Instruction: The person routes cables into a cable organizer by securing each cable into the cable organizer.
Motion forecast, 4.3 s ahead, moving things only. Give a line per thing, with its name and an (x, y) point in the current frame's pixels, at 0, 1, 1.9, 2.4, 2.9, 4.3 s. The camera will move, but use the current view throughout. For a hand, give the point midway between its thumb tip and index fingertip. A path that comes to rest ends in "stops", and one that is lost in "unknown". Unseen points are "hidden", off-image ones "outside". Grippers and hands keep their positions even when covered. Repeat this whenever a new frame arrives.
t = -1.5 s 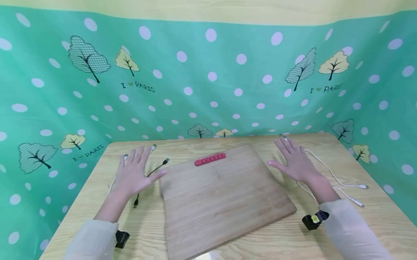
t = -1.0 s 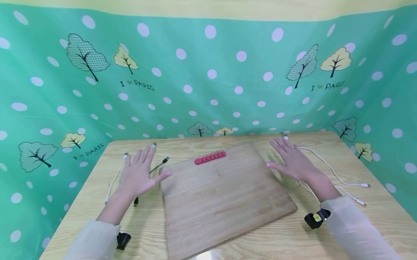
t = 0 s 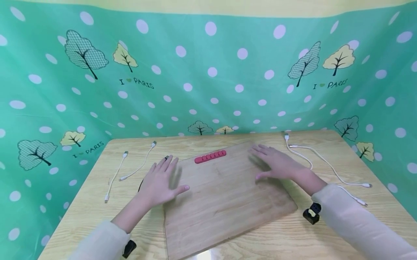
wooden board with red cable organizer: (221, 191) (221, 192) (225, 188) (223, 186) (222, 183) (224, 177)
left hand: (179, 173) (191, 191) (194, 185) (193, 180) (193, 175) unknown
right hand: (251, 165) (247, 174) (250, 174) (250, 174) (249, 173) (251, 169)

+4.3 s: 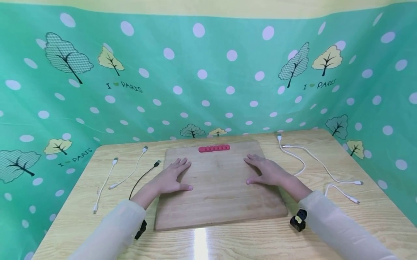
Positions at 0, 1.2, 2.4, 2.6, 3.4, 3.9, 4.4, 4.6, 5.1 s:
short black USB cable: (137, 181) (137, 181) (137, 181) (137, 181) (156, 163) (156, 164) (157, 164) (157, 163) (137, 183)
right hand: (244, 171) (245, 174) (245, 174) (245, 173) (238, 170) (233, 170) (223, 171) (220, 171) (216, 172)

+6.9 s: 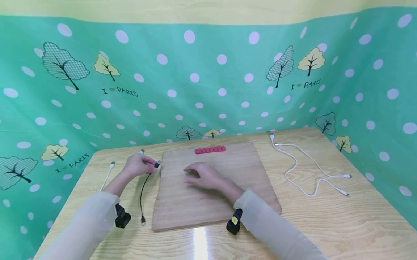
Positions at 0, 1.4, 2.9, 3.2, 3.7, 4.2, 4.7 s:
short black USB cable: (141, 190) (162, 170) (195, 163) (198, 163) (202, 161) stops
left hand: (153, 169) (176, 149) (190, 139) (193, 140) (198, 142) stops
right hand: (181, 177) (158, 184) (195, 179) (197, 179) (202, 178) stops

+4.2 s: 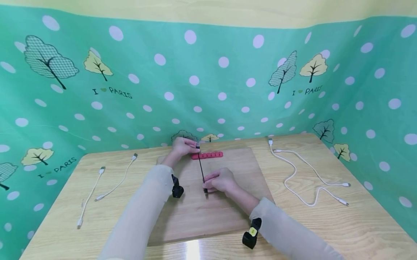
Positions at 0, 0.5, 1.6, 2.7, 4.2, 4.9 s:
short white USB cable: (121, 181) (121, 181) (121, 181) (121, 181) hidden (127, 173)
left hand: (196, 148) (196, 150) (196, 150) (185, 148) (137, 155) (128, 162)
right hand: (200, 185) (199, 187) (200, 188) (199, 185) (178, 186) (173, 186)

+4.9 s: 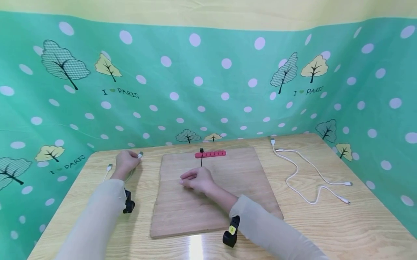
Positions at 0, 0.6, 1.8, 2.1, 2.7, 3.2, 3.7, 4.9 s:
short white USB cable: (134, 170) (133, 170) (132, 178) (132, 177) (133, 179) (139, 179) (147, 175) (171, 168)
left hand: (134, 160) (133, 162) (132, 163) (132, 164) (132, 163) (135, 164) (143, 160) (165, 149)
right hand: (177, 182) (173, 182) (168, 184) (166, 184) (163, 186) (160, 186) (151, 189) (166, 179)

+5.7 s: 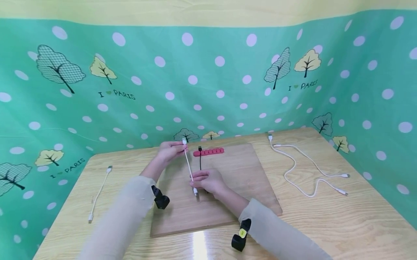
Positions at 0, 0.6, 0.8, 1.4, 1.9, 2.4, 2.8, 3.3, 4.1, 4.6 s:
short white USB cable: (190, 167) (202, 164) (204, 164) (201, 168) (205, 166) stops
left hand: (182, 146) (193, 142) (197, 143) (197, 146) (200, 144) (201, 145) (200, 146) (201, 143) (200, 145) (196, 144)
right hand: (187, 182) (202, 180) (204, 181) (198, 185) (203, 182) (205, 180) (205, 181) (205, 181) (202, 181) (201, 176)

